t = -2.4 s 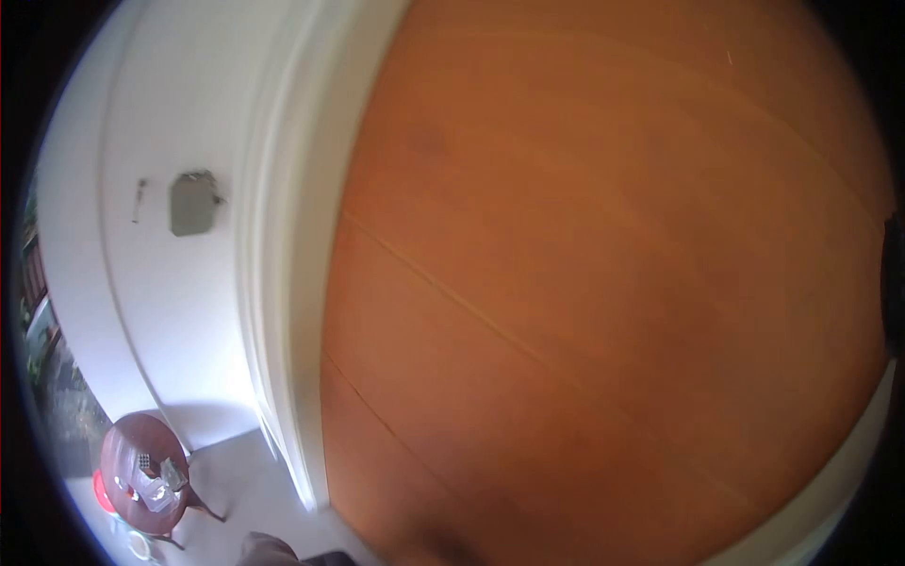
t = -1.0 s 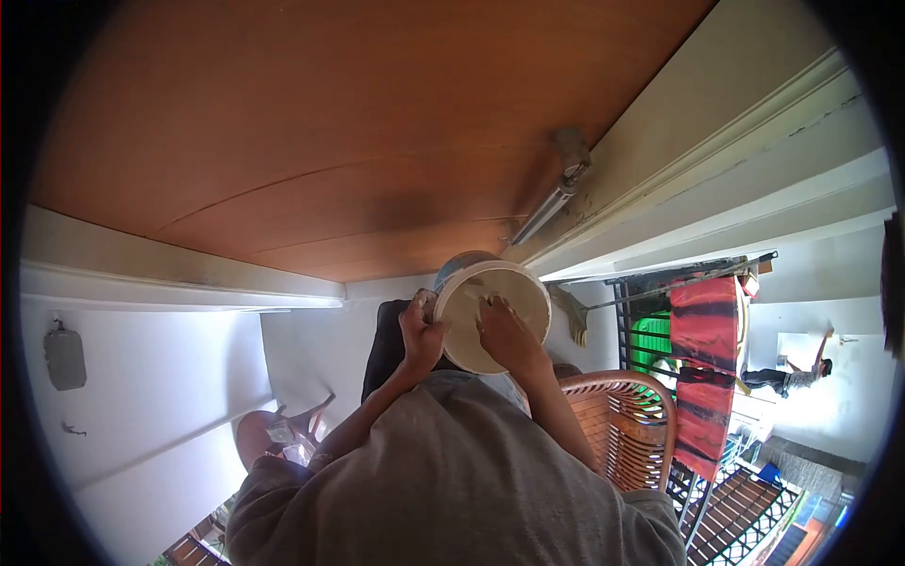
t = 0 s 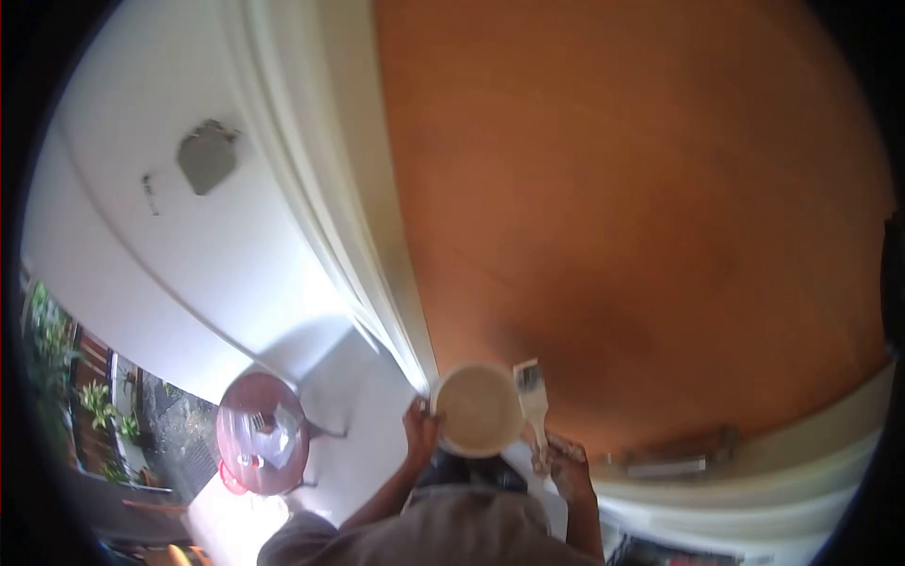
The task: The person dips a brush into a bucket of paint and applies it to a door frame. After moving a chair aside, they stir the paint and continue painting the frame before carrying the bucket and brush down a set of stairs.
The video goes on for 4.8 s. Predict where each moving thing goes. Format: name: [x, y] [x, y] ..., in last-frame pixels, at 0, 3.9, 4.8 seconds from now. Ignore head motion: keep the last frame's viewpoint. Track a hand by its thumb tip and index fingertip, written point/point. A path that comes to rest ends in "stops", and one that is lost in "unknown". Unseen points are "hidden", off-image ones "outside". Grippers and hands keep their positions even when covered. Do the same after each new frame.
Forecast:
paint bucket: [477, 410] [335, 396] [345, 414]
left hand: [438, 415]/[429, 406] [315, 432]/[315, 431] [319, 442]/[324, 443]

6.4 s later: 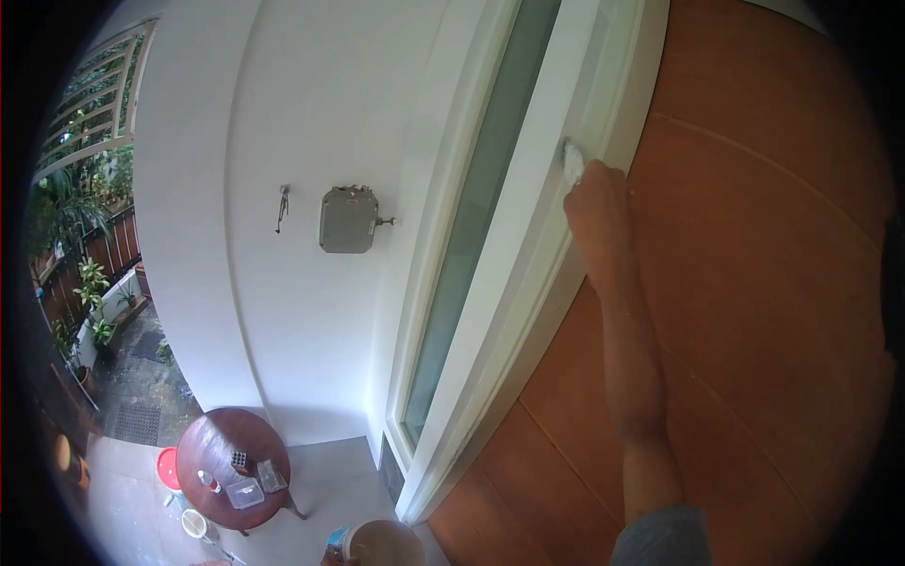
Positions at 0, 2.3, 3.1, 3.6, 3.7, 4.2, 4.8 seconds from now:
paint bucket: [382, 546] [382, 507] [408, 496] [428, 492] [426, 491] [423, 491] [389, 491]
paintbrush: [573, 161] [598, 68] [411, 484] [406, 479] [409, 478] [408, 479] [425, 483]
left hand: [346, 554]/[345, 556] [342, 526]/[336, 521] [378, 513]/[363, 505] [397, 509]/[384, 502] [396, 509]/[383, 502] [393, 508]/[380, 500] [356, 510]/[347, 503]
right hand: [591, 171]/[590, 178] [628, 75]/[639, 70] [416, 502]/[416, 490] [422, 495]/[420, 494] [425, 494]/[427, 494] [418, 483]/[423, 485] [463, 487]/[458, 489]

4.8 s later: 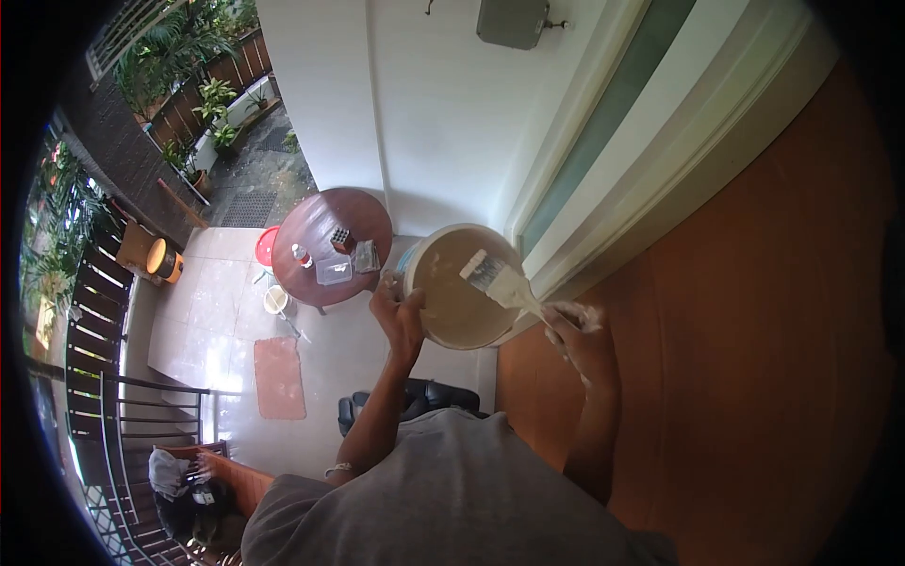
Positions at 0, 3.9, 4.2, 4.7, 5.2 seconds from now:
paint bucket: [465, 286] hidden hidden hidden [454, 302]

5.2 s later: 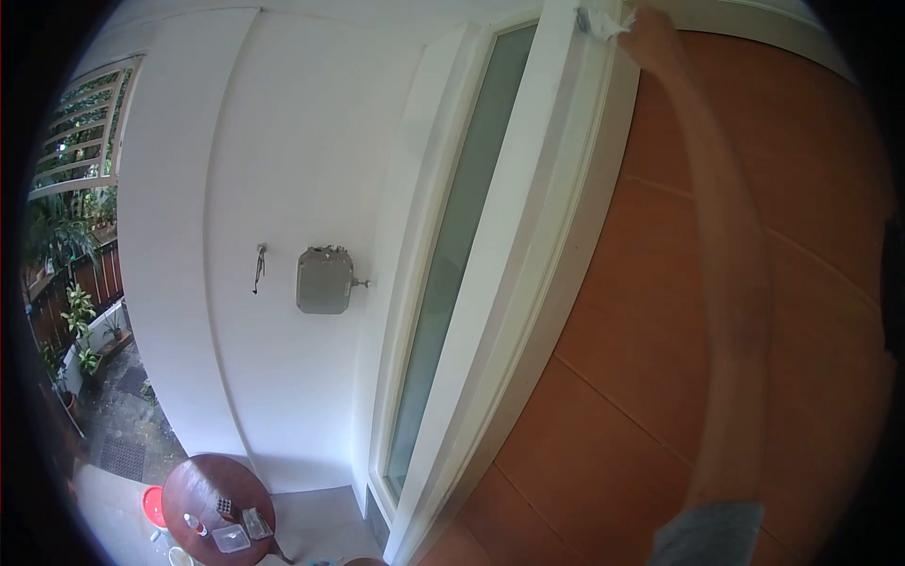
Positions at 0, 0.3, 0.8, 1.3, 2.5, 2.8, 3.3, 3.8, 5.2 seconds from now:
paint bucket: [362, 562] outside outside outside outside outside outside outside hidden
paintbrush: [602, 24] [568, 155] [541, 196] [549, 180] outside outside outside outside outside
left hand: outside/[324, 564] outside outside outside outside outside outside outside unknown
right hand: [627, 36]/[637, 27] [602, 148]/[609, 135] [565, 227]/[576, 218] [554, 231]/[563, 234] outside outside outside outside outside

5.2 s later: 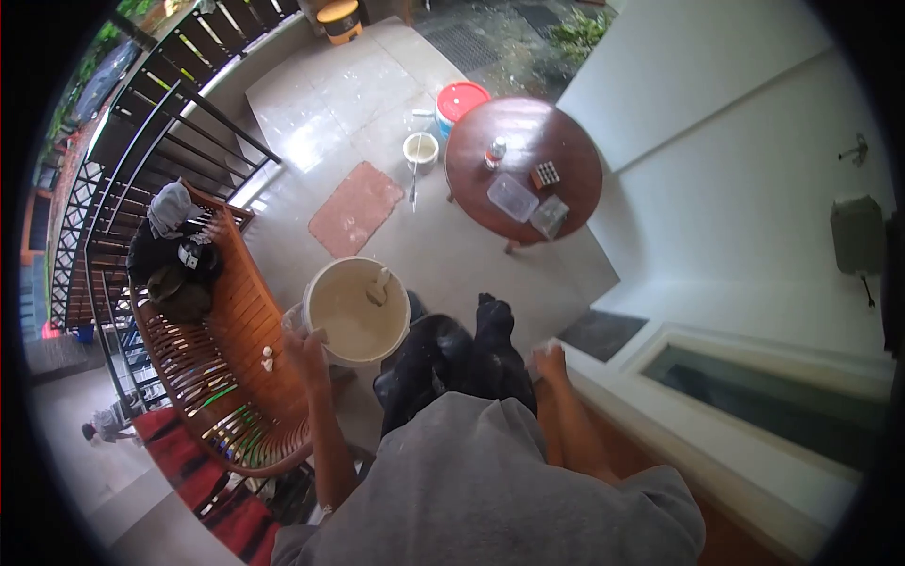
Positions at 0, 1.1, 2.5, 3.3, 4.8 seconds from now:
paint bucket: [356, 310] [428, 168] [455, 152] [478, 166] [513, 115]
paintbrush: [379, 287] [446, 166] [472, 153] [494, 161] [491, 99]
clear plastic container: [549, 215] [533, 188] [548, 165] [549, 215] [549, 215]
left hand: [319, 334]/[303, 308] [403, 159]/[402, 152] [431, 141]/[432, 132] [454, 163]/[448, 157] [498, 105]/[499, 109]
right hand: [535, 348]/[538, 353] [546, 202]/[550, 199] [559, 168]/[565, 165] [529, 229]/[525, 231] [415, 279]/[408, 288]

